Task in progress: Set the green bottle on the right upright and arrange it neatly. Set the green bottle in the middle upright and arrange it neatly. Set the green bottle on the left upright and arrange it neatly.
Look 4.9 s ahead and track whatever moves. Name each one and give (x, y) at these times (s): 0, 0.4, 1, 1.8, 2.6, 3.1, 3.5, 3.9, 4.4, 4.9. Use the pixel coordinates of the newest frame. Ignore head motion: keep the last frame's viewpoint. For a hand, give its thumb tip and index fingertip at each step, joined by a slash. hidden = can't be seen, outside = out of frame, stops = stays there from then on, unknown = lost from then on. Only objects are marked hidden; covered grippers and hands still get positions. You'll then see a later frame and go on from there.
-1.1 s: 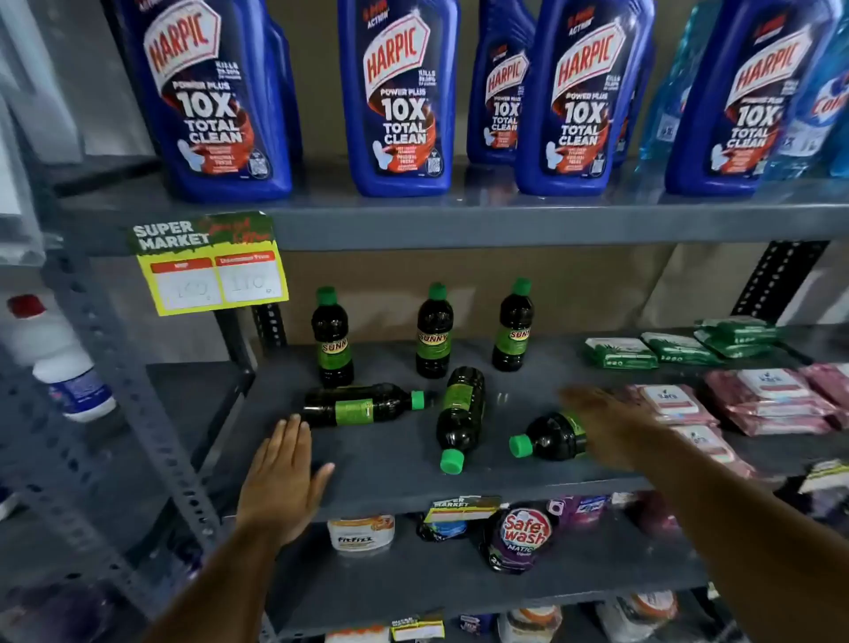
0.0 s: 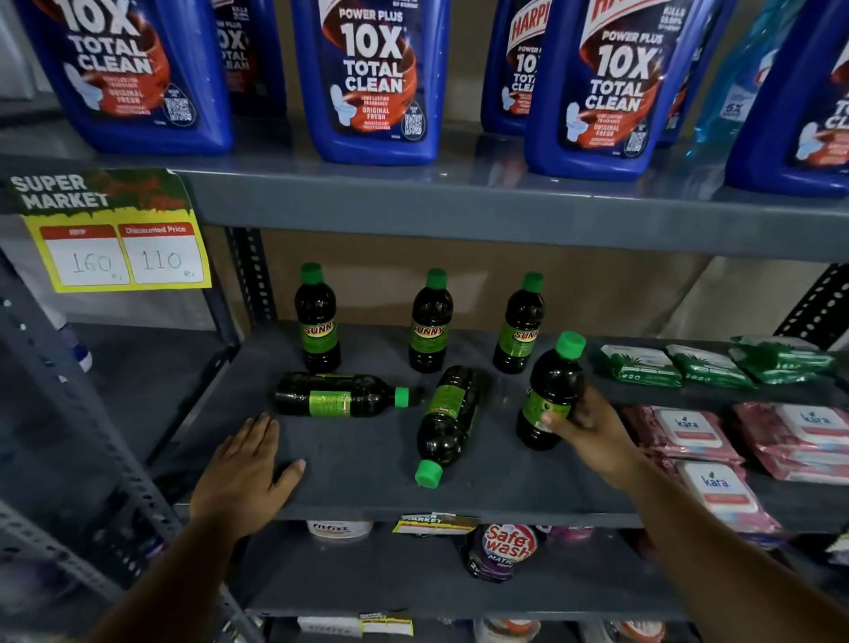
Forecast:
dark Sunny bottle with green cap: (447, 422) (447, 422) (447, 422) (442, 419) (458, 372) (458, 373) (451, 375) stops
dark Sunny bottle with green cap: (338, 396) (338, 396) (338, 396) (338, 396) (338, 396) (338, 396) (338, 396) (338, 396) (336, 407) (293, 376)
left hand: (298, 459)/(269, 416) (299, 460)/(270, 417) (298, 461)/(270, 416) (298, 458)/(270, 416) (298, 459)/(269, 420) (298, 458)/(269, 415) (300, 459)/(269, 416) (282, 456)/(269, 413) stops
right hand: (536, 423)/(550, 389) (529, 418)/(567, 387) (528, 419)/(563, 383) (415, 434)/(441, 385) (424, 363)/(464, 365) (433, 395)/(475, 361) (415, 407)/(474, 371) (364, 425)/(368, 372) (384, 431)/(358, 384) (277, 341)/(283, 305)

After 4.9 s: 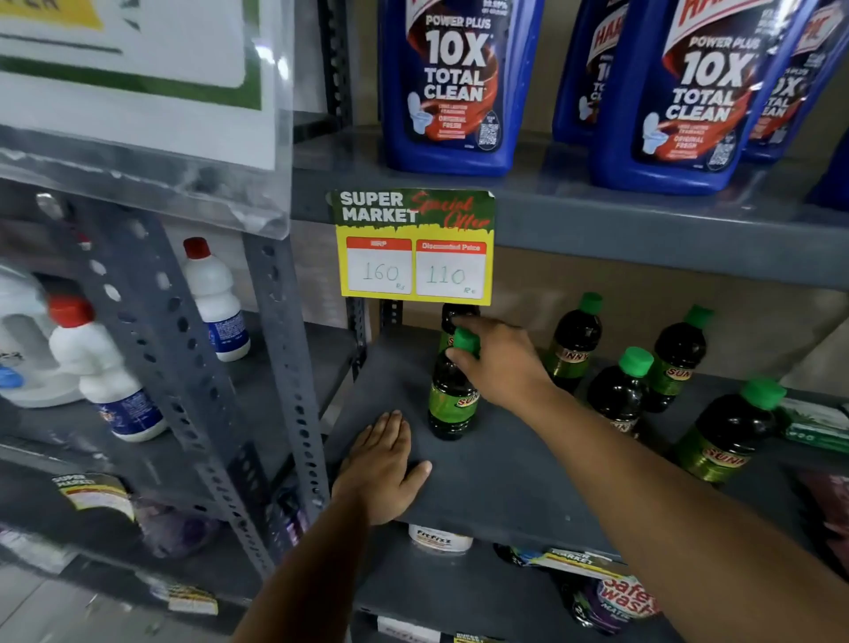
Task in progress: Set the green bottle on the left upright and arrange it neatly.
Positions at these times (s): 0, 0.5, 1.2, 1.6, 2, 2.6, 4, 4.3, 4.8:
dark Sunny bottle with green cap: (724, 435) (724, 435) (724, 435) (724, 435) (724, 435) (724, 435) (724, 435) (722, 440) (744, 492)
dark Sunny bottle with green cap: (617, 396) (617, 396) (617, 396) (617, 396) (617, 396) (607, 409) (591, 465) stops
dark Sunny bottle with green cap: (455, 387) (456, 383) (463, 406) (465, 439) stops
left hand: (433, 458)/(403, 412) (417, 449)/(403, 411) stops
right hand: (449, 352)/(452, 317) (438, 383)/(454, 349) (446, 448)/(463, 401) (449, 481)/(465, 427) (476, 465)/(510, 417) (573, 447)/(607, 421) (673, 481)/(758, 469) (674, 480)/(716, 460) (686, 537)/(730, 513)

